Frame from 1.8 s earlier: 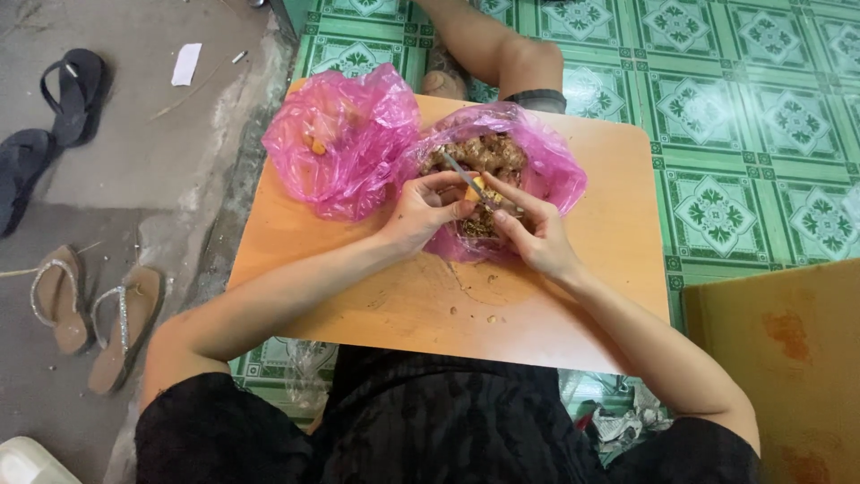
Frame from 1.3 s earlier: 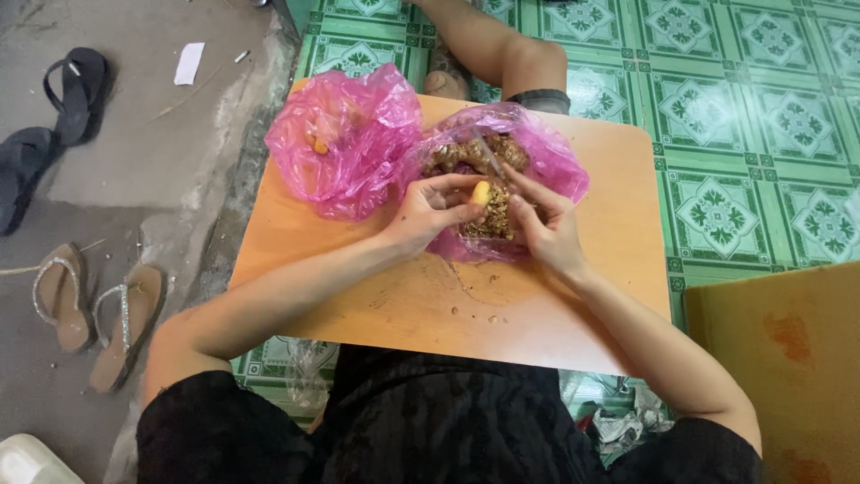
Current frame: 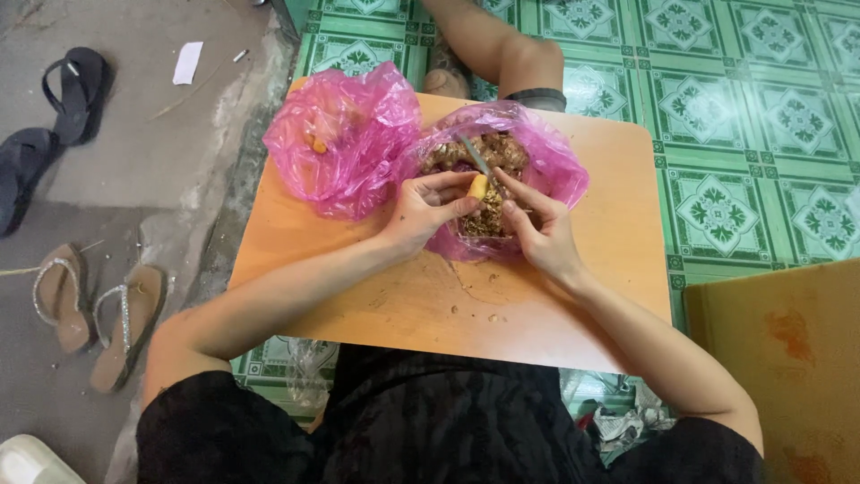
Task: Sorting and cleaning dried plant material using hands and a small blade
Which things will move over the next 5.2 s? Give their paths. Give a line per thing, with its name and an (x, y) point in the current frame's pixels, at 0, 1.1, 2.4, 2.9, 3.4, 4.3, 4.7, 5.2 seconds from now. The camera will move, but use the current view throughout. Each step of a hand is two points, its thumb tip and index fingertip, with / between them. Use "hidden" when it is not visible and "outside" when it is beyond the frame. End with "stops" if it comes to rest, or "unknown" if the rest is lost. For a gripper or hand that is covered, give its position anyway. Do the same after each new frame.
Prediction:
small knife with yellow handle: (494, 179) (480, 186) (476, 194) (479, 188) (476, 196) (479, 193) (496, 182) (497, 177)
right hand: (505, 204)/(498, 171) (493, 206)/(487, 172) (485, 216)/(476, 175) (491, 210)/(482, 180) (484, 212)/(477, 175) (488, 211)/(479, 174) (501, 200)/(493, 166) (506, 196)/(497, 162)

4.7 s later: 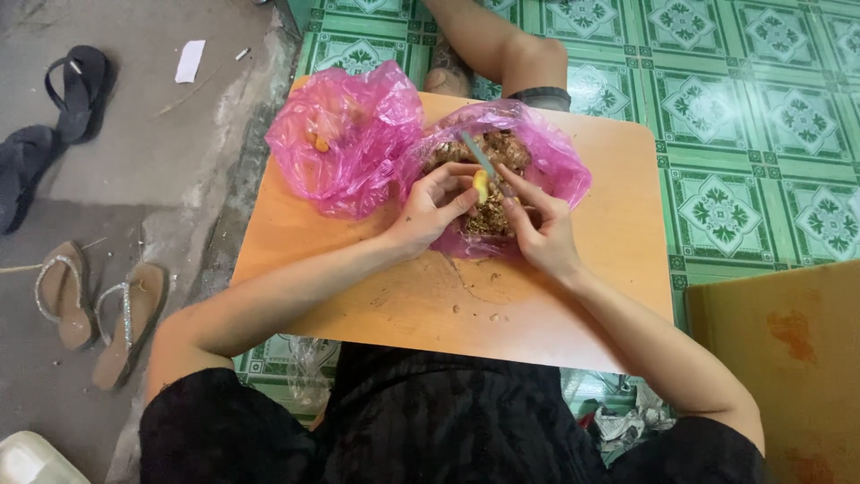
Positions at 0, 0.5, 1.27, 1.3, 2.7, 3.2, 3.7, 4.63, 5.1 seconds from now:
small knife with yellow handle: (499, 180) (500, 175) (508, 165) (507, 166) (497, 179) stops
right hand: (504, 198)/(496, 165) (508, 194)/(500, 161) (516, 188)/(517, 150) (517, 188)/(520, 147) (515, 205)/(510, 174) (515, 205)/(512, 173) (514, 207)/(508, 179) (511, 203)/(498, 180) (510, 202)/(496, 162)

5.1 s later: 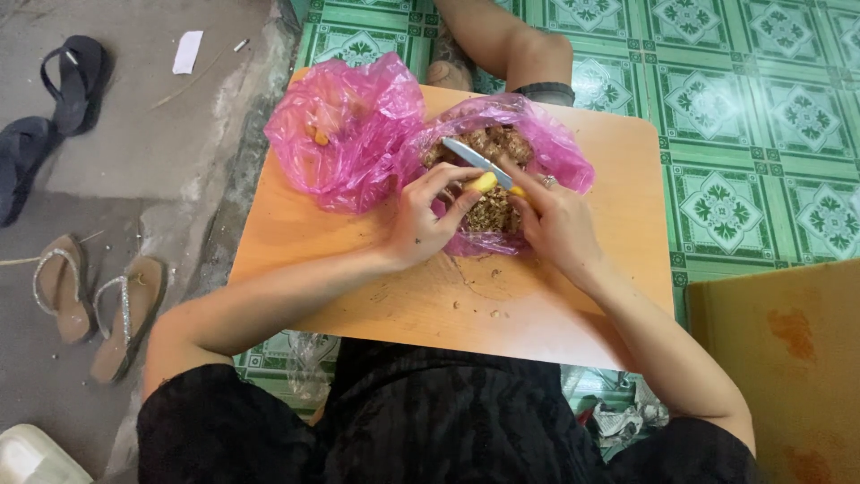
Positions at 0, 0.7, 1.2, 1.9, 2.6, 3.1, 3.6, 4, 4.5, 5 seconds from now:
small knife with yellow handle: (497, 175) (501, 179) (501, 178) (503, 170) (511, 169) (516, 168) (514, 171) (513, 170) (509, 181) (524, 189)
small peeled yellow ginger piece: (484, 181) (482, 182) (482, 182) (483, 181) (482, 180) (483, 179) (481, 180) (481, 177) (425, 112) (329, 110)
left hand: (481, 189)/(484, 170) (481, 189)/(483, 170) (480, 189)/(482, 171) (480, 188)/(484, 170) (479, 186)/(482, 169) (480, 184)/(484, 168) (478, 184)/(482, 168) (479, 184)/(482, 165) (414, 116)/(422, 92) (322, 109)/(324, 122)
right hand: (514, 199)/(500, 158) (513, 206)/(502, 164) (517, 202)/(500, 167) (516, 199)/(497, 172) (517, 199)/(503, 182) (510, 205)/(510, 186) (509, 210)/(509, 190) (517, 212)/(515, 188) (528, 212)/(538, 197) (528, 202)/(539, 198)

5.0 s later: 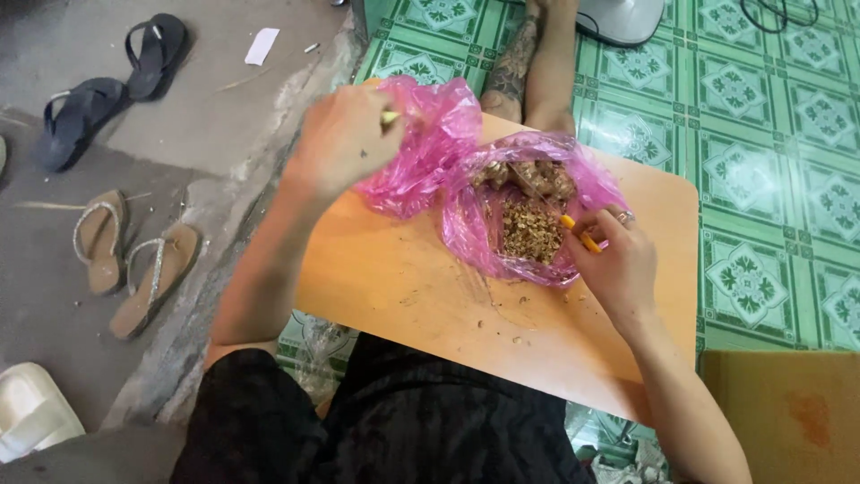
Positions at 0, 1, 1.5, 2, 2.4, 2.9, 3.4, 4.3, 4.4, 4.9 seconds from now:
small knife with yellow handle: (566, 221) (566, 200) (584, 186) (593, 182) (594, 184) (572, 204) (558, 210) (545, 217) stops
crumpled pink plastic bag: (414, 142) (411, 140) (389, 138) stops
left hand: (383, 117)/(382, 129) (359, 96)/(360, 83) (488, 185)/(500, 184) (483, 186)/(491, 162) (477, 183)/(482, 142) (473, 190)/(473, 147) (480, 201)/(480, 147) (481, 179)/(462, 166) stops
right hand: (569, 234)/(580, 231) (574, 221)/(592, 217) (589, 211)/(608, 201) (592, 217)/(604, 206) (596, 213)/(604, 207) (581, 228)/(587, 220) (576, 237)/(584, 235) (553, 241)/(570, 255) stops

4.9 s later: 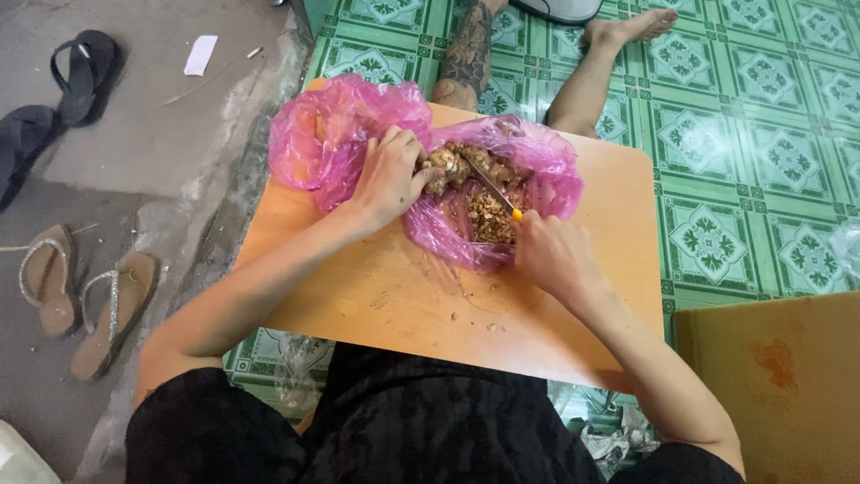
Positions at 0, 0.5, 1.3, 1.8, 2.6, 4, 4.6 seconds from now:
left hand: (441, 173)/(423, 164) (441, 173)/(421, 149) (430, 194)/(435, 154) (433, 196)/(437, 155) (433, 196)/(436, 156) (446, 187)/(436, 150) (445, 186)/(436, 151)

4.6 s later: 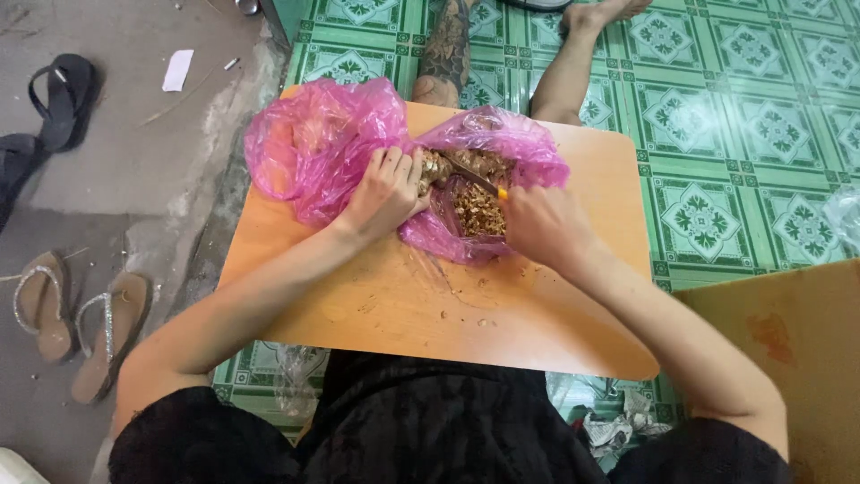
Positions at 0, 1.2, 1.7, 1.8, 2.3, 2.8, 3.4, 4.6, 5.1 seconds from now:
small knife with yellow handle: (486, 186) (488, 200) (490, 185) (488, 190) (492, 203) (541, 174) (505, 159) (472, 193) (487, 170)
unpeeled brown ginger chunk: (431, 167) (436, 169) (436, 171) (436, 173) (444, 193) (456, 168) (460, 181) stops
left hand: (430, 184)/(418, 150) (437, 191)/(419, 153) (435, 195)/(425, 153) (436, 195)/(425, 155) (449, 196)/(437, 169) (438, 173)/(451, 174) (455, 188)/(457, 176) (456, 199)/(460, 176) (454, 193)/(460, 169)
right hand: (506, 207)/(524, 217) (496, 221)/(516, 228) (505, 197)/(524, 209) (504, 210)/(520, 215) (495, 218)/(517, 224) (561, 201)/(563, 223) (513, 189)/(507, 192) (490, 215)/(488, 175) (503, 201)/(496, 168)

